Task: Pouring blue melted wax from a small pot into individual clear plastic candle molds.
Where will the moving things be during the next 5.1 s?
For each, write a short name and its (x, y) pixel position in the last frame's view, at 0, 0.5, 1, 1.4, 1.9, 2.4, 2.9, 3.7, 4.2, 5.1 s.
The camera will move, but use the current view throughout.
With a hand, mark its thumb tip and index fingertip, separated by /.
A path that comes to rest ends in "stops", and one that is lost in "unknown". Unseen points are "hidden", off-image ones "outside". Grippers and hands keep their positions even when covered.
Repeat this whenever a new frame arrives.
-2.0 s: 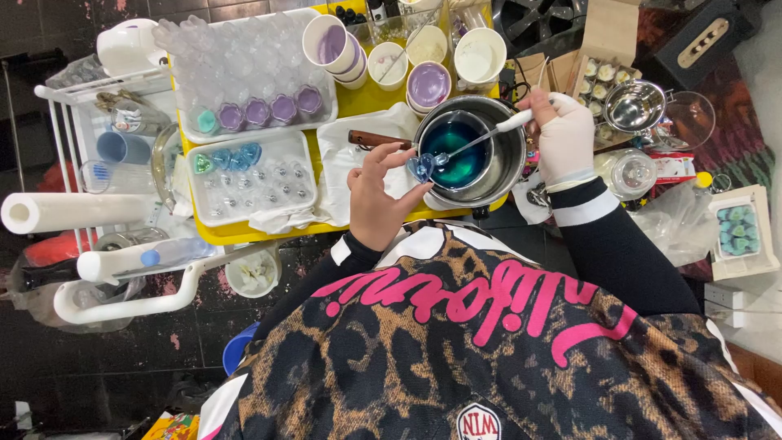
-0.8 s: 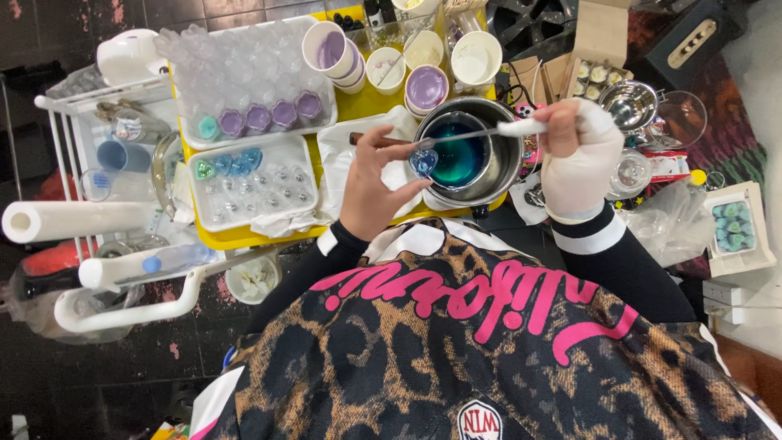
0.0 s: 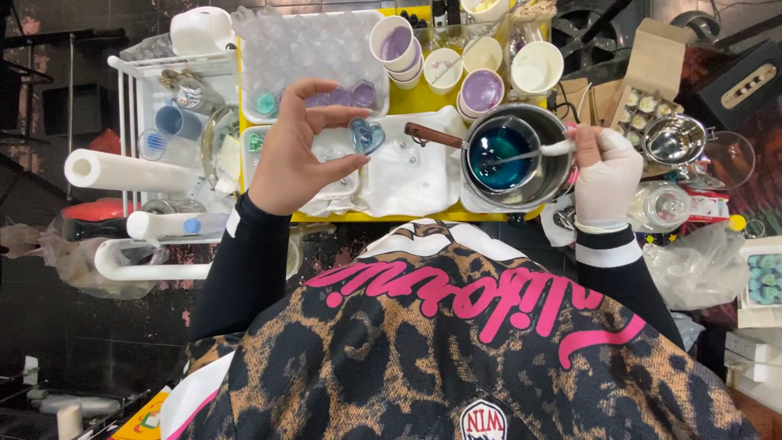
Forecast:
long metal spoon with white handle: (535, 153) (542, 147) (561, 159) stops
clear heart-shaped candle mold: (365, 136) (321, 129) (316, 131) (314, 138) (306, 145) (311, 142) (316, 140) (326, 130) stops
left hand: (365, 163)/(333, 91) (325, 148)/(298, 101) (324, 148)/(294, 104) (323, 154)/(289, 115) (320, 162)/(283, 124) (325, 162)/(291, 123) (332, 163)/(287, 114) (293, 188)/(237, 151) stops
right hand: (580, 128)/(568, 135) (581, 131)/(587, 132) (647, 166)/(656, 151) (333, 169)/(334, 162) (306, 152)/(311, 142) (312, 148)/(314, 144) (319, 145)/(319, 141) (327, 137)/(326, 131) (331, 138)/(332, 134) (329, 134)/(332, 133)

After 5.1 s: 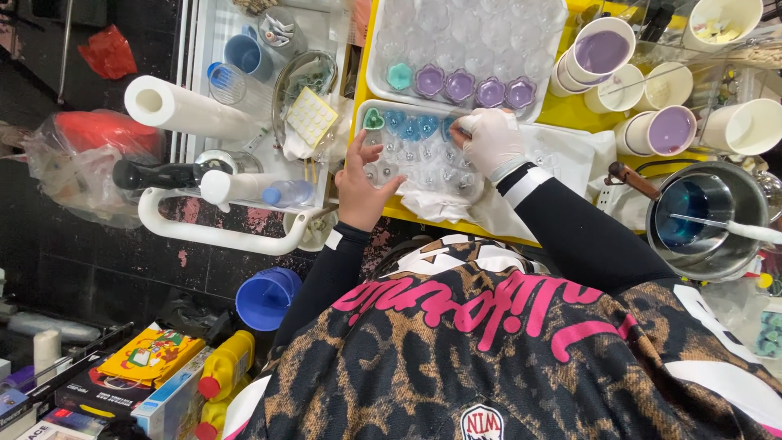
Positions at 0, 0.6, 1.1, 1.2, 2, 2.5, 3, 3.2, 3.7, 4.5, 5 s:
left hand: (403, 180)/(361, 131) (417, 161)/(408, 135) (412, 166)/(406, 147) (405, 168)/(399, 150) (399, 175)/(391, 158) (396, 177)/(388, 160) (396, 178)/(387, 162) (395, 180)/(387, 163) stops
right hand: (453, 133)/(456, 132) (489, 124)/(492, 125) (474, 145)/(468, 135) (472, 144)/(465, 135) (463, 142)/(464, 130) (465, 145)/(464, 131) (462, 143)/(465, 135) (464, 146)/(467, 141) (459, 149)/(464, 146) (467, 149)/(469, 137) (448, 149)/(465, 139)

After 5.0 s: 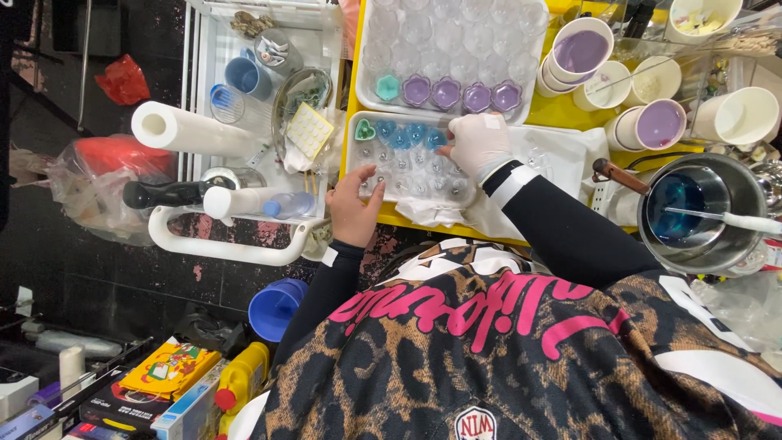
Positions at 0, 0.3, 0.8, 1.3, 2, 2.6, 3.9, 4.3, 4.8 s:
long metal spoon with white handle: (726, 218) (726, 218) (726, 218) (726, 218) (726, 218) (726, 218) (668, 197) (672, 188) (629, 179)
clear heart-shaped candle mold: hidden hidden hidden hidden hidden hidden (546, 216) (530, 214) (527, 209)
left hand: (382, 186)/(373, 169) (384, 186)/(374, 170) (397, 174)/(390, 157) (392, 176)/(384, 161) (455, 171)/(456, 159) (505, 174)/(527, 153) (555, 235)/(553, 199) (542, 231)/(530, 199) (535, 227)/(530, 194)
right hand: (438, 153)/(454, 142) (437, 155)/(454, 142) (454, 151)/(449, 143) (450, 147)/(445, 148) (511, 208)/(508, 199) (576, 253)/(571, 239) (700, 190)/(676, 179) (721, 189)/(693, 185) (676, 167)/(649, 169)

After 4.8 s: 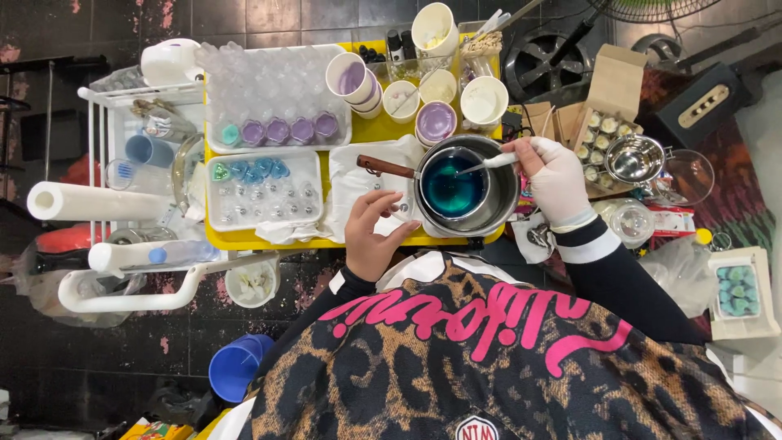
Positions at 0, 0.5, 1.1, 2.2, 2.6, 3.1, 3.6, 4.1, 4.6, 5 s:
long metal spoon with white handle: (491, 163) (470, 145) (470, 135) (502, 148) (526, 148) (512, 149) (488, 156) (550, 142) (506, 146) (496, 158)
clear heart-shaped candle mold: (402, 208) (379, 190) (373, 174) (414, 165) (434, 165) (444, 167) (441, 162) (438, 163) (421, 168) (421, 167)
left hand: (416, 223)/(400, 193) (392, 207)/(370, 177) (379, 193)/(367, 162) (418, 186)/(407, 156) (436, 186)/(430, 154) (448, 185)/(441, 154) (445, 183)/(437, 150) (437, 184)/(430, 151) (421, 189)/(416, 156) (421, 188)/(416, 153)
right hand: (519, 144)/(504, 151) (497, 137)/(489, 140) (506, 123)/(494, 127) (553, 128)/(534, 136) (590, 129)/(569, 137) (573, 124)/(549, 137) (511, 159)/(511, 164) (618, 134)/(595, 139) (539, 132)/(525, 142) (543, 132)/(526, 143)

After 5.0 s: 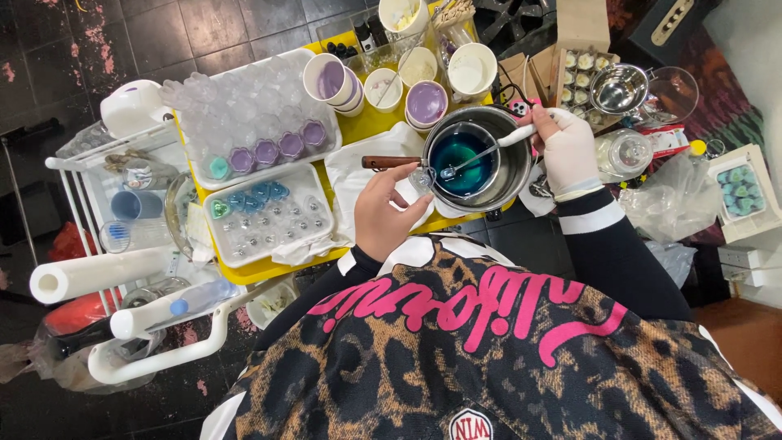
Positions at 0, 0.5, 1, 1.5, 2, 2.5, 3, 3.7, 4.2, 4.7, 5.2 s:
long metal spoon with white handle: (496, 145) (526, 131) (521, 143) (496, 162) (512, 142) (496, 151) (522, 138) (507, 161) (520, 137) (494, 149) (514, 140)
clear heart-shaped candle mold: (423, 177) (436, 175) (448, 173) (441, 170) (433, 175) (430, 178) (434, 178) (447, 177) (431, 175) (419, 178) (426, 180)
left hand: (428, 199)/(414, 164) (442, 194)/(429, 163) (455, 191)/(440, 161) (449, 190)/(434, 159) (441, 194)/(426, 164) (437, 196)/(420, 168) (441, 197)/(426, 167) (453, 197)/(439, 167) (439, 195)/(422, 166) (427, 197)/(409, 169) (433, 199)/(417, 172)
right hand: (539, 107)/(523, 122) (586, 95)/(567, 109) (585, 100)/(560, 119) (532, 162)/(529, 160) (557, 117)/(542, 129) (540, 117)/(523, 130) (582, 105)/(560, 119) (553, 144)/(542, 154) (566, 115)/(553, 126) (533, 116)/(517, 130) (569, 108)/(551, 120)

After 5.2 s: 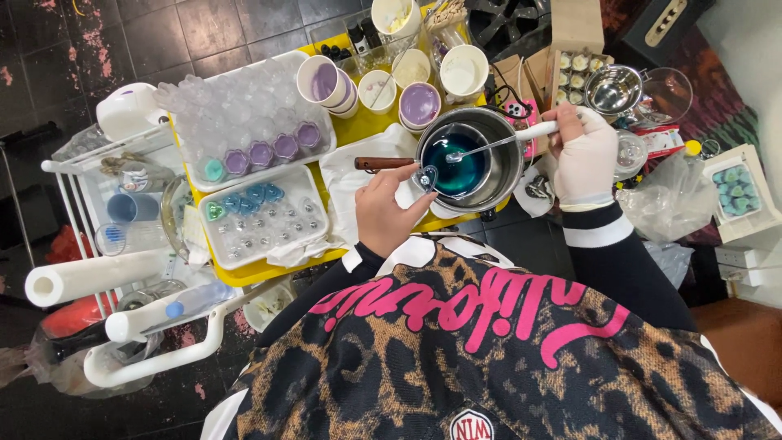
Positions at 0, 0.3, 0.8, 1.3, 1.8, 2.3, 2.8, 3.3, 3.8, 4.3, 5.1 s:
long metal spoon with white handle: (513, 137) (511, 144) (497, 165) (513, 145) (494, 151) (516, 146) (490, 167) (516, 136) (489, 151) (511, 138) (485, 171)
right hand: (567, 105)/(550, 117) (576, 108)/(553, 122) (541, 162)/(534, 163) (563, 125)/(544, 136) (541, 119)/(524, 131) (579, 114)/(560, 126) (532, 153)/(524, 159) (577, 113)/(557, 122) (530, 114)/(513, 131) (573, 98)/(553, 114) (523, 165)/(518, 168)

